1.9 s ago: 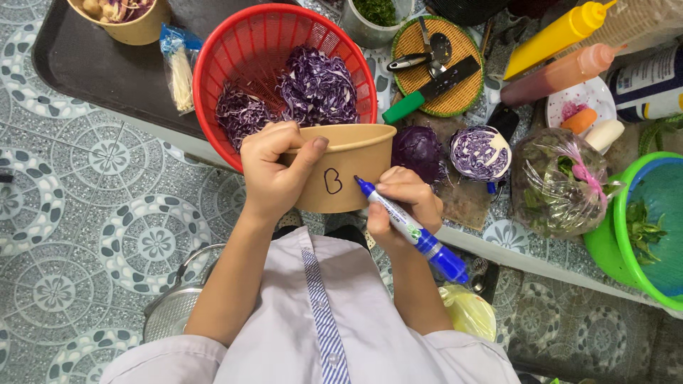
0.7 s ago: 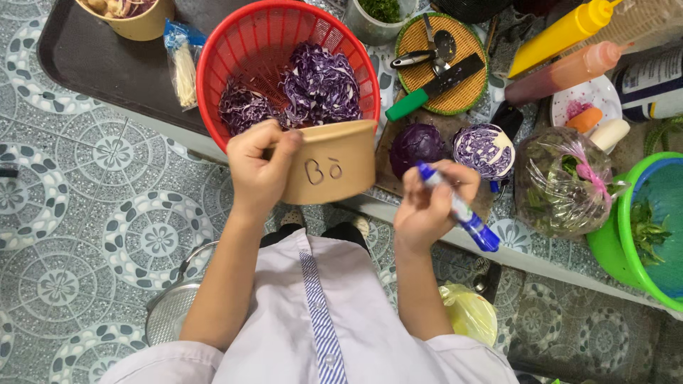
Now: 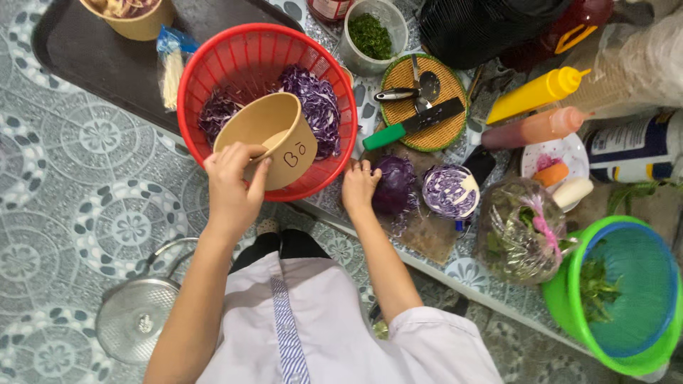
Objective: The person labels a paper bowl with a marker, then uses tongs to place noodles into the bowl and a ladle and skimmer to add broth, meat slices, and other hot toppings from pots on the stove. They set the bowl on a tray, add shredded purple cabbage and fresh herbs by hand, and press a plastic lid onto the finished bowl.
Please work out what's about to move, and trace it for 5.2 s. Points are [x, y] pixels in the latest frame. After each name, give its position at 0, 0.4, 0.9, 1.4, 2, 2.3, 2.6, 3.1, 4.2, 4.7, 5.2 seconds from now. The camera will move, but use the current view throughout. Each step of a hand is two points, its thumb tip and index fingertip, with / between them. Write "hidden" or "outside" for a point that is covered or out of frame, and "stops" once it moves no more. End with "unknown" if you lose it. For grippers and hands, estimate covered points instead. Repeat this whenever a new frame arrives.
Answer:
brown paper bowl: [269, 142] [208, 103] outside outside outside outside outside hidden hidden hidden hidden
left hand: [269, 162]/[265, 157] [221, 161]/[219, 153] outside outside outside outside outside unknown
right hand: [350, 171]/[349, 162] [321, 129]/[318, 117] outside outside outside outside outside unknown

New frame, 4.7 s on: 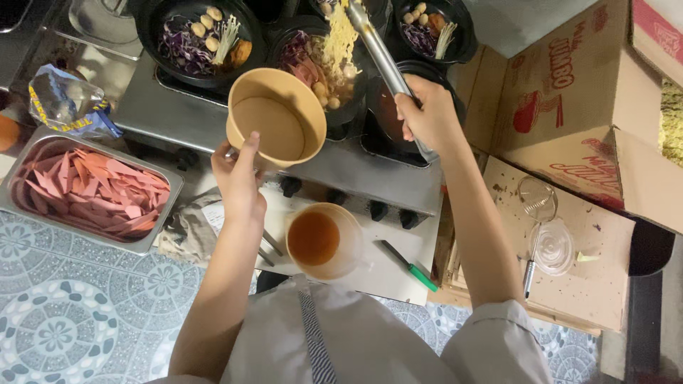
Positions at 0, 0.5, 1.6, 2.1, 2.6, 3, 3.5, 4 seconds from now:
brown paper bowl: [276, 117] [273, 96] [311, 91] [261, 95] [242, 109] [257, 113] [265, 112] [275, 100]
metal tongs: [391, 75] [421, 57] [399, 84] [396, 35] [369, 64] [357, 65] [384, 82] [414, 61]
clump of noodles: [339, 37] [347, 13] [318, 103] [268, 102] [253, 115] [270, 117] [277, 118] [279, 108]
clump of noodles: hidden hidden hidden hidden [321, 47] [311, 42] [324, 43] [336, 23]
left hand: [253, 137]/[231, 139] [259, 106]/[229, 116] [281, 106]/[282, 109] [239, 118]/[238, 124] [220, 137]/[220, 135] [234, 137]/[231, 137] [242, 137]/[238, 137] [256, 113]/[241, 122]
right hand: [399, 97]/[391, 91] [422, 73]/[411, 71] [441, 94]/[425, 67] [439, 55]/[438, 33] [384, 92]/[390, 68] [367, 87]/[374, 81] [391, 93]/[388, 93] [423, 81]/[419, 88]

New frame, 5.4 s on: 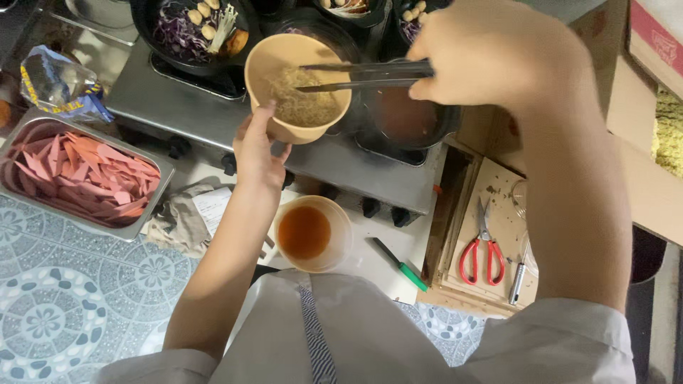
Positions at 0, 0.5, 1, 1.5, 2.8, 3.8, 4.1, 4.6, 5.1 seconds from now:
brown paper bowl: [298, 87] [229, 99] [245, 108] [254, 111] [276, 83] [301, 98] [260, 96] [231, 104] [242, 107]
metal tongs: [386, 75] [376, 76] [349, 71] [352, 80] [460, 44] [387, 92] [404, 56] [363, 67] [354, 80]
clump of noodles: hidden hidden [307, 40] [308, 34] [305, 20] [297, 100] hidden hidden hidden
left hand: [269, 106]/[266, 104] [207, 126]/[208, 124] [222, 135]/[221, 131] [231, 136]/[229, 134] [266, 85]/[240, 96] [276, 120]/[265, 116] [240, 120]/[232, 120] [215, 131]/[210, 132] [223, 136]/[222, 133]
right hand: [428, 87]/[423, 63] [391, 95]/[405, 98] [361, 88]/[368, 81] [360, 93]/[362, 98] [456, 50]/[451, 70] [431, 114]/[426, 97] [438, 82]/[444, 70] [378, 84]/[391, 81] [367, 99]/[379, 97]

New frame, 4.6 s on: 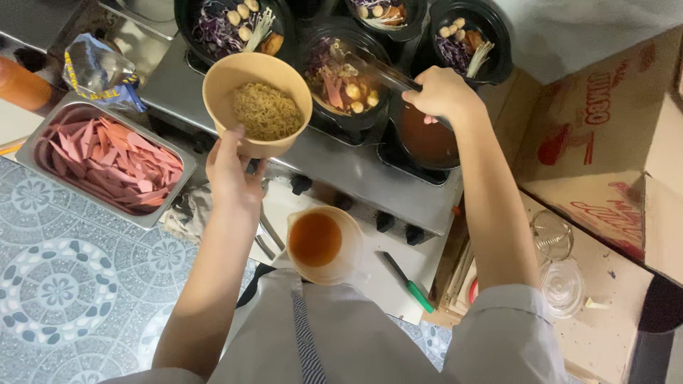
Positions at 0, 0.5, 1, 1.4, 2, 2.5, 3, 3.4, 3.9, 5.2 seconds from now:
brown paper bowl: [257, 103] [268, 108] [273, 117] [284, 120] [288, 111] [287, 106] [308, 88] [329, 111] [303, 107] [295, 98]
metal tongs: [393, 78] [382, 90] [369, 82] [381, 100] [414, 96] [446, 94] [464, 96] [423, 132] [414, 120] [427, 117]
clump of noodles: hidden hidden hidden [341, 55] [355, 47] [359, 38] [348, 35] [333, 117] [310, 109] [297, 97]
left hand: [239, 130]/[234, 129] [246, 135]/[246, 132] [252, 144]/[249, 140] [262, 146]/[259, 143] [268, 132]/[257, 133] [272, 124]/[246, 128] [290, 105]/[270, 109] [301, 134]/[296, 127] [282, 133]/[278, 132] [272, 126]/[266, 121]
right hand: [406, 96]/[420, 94] [393, 111]/[406, 109] [379, 98]/[390, 95] [392, 115]/[398, 123] [427, 116]/[422, 126] [452, 108]/[442, 115] [475, 122]/[475, 139] [455, 155]/[465, 143] [452, 139]/[450, 120] [460, 123]/[430, 95]

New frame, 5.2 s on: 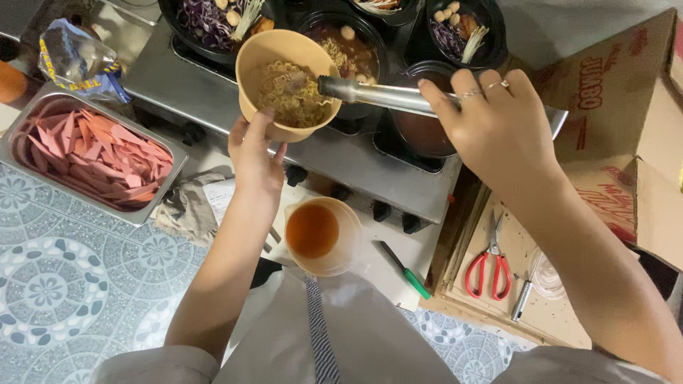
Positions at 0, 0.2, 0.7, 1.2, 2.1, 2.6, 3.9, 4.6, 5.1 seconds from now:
brown paper bowl: [288, 84] [288, 86] [263, 89] [264, 100] [280, 104] [282, 93] [335, 72] [322, 90] [252, 86]
metal tongs: [427, 101] [437, 104] [429, 93] [374, 75] [382, 76] [429, 64] [426, 103] [423, 87] [395, 70]
clump of noodles: hidden hidden [330, 54] [327, 41] [340, 33] [365, 29] [347, 74] [326, 97] [260, 92]
left hand: [266, 113]/[259, 109] [265, 113]/[259, 111] [245, 120]/[239, 115] [246, 131]/[240, 126] [259, 131]/[253, 123] [266, 115]/[239, 117] [307, 96]/[303, 90] [298, 117]/[293, 108] [232, 117]/[230, 113]
right hand: [461, 107]/[431, 78] [478, 109]/[446, 83] [442, 119]/[452, 101] [382, 95]/[393, 85] [396, 100]/[393, 107] [442, 88]/[434, 94] [444, 125]/[445, 105] [462, 113]/[479, 97] [414, 92]/[424, 72]

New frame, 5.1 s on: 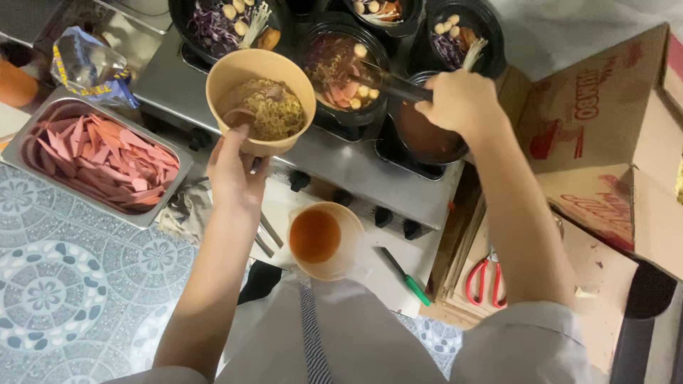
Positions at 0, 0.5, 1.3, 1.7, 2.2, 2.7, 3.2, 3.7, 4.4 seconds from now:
brown paper bowl: [261, 101] [261, 111] [285, 115] [287, 111] [272, 117] [277, 121] [281, 122] [285, 112] [300, 76]
metal tongs: [400, 86] [364, 83] [380, 94] [399, 89] [377, 89] [360, 96] [374, 98] [407, 76] [466, 61]
clump of noodles: hidden hidden [333, 45] [353, 40] [337, 67] [325, 56] [335, 47] [354, 35] [353, 28]
left hand: [242, 131]/[240, 126] [242, 141]/[238, 135] [265, 142]/[258, 134] [268, 135]/[259, 129] [253, 143]/[248, 136] [258, 149]/[250, 141] [261, 148]/[256, 140] [267, 132]/[255, 129] [283, 83]/[269, 82]
right hand: [419, 108]/[428, 89] [375, 100]/[381, 87] [391, 112]/[384, 115] [413, 114]/[413, 121] [392, 109]/[403, 98] [368, 107]/[374, 101] [382, 114]/[382, 111] [417, 97]/[414, 103] [477, 81]/[466, 84]

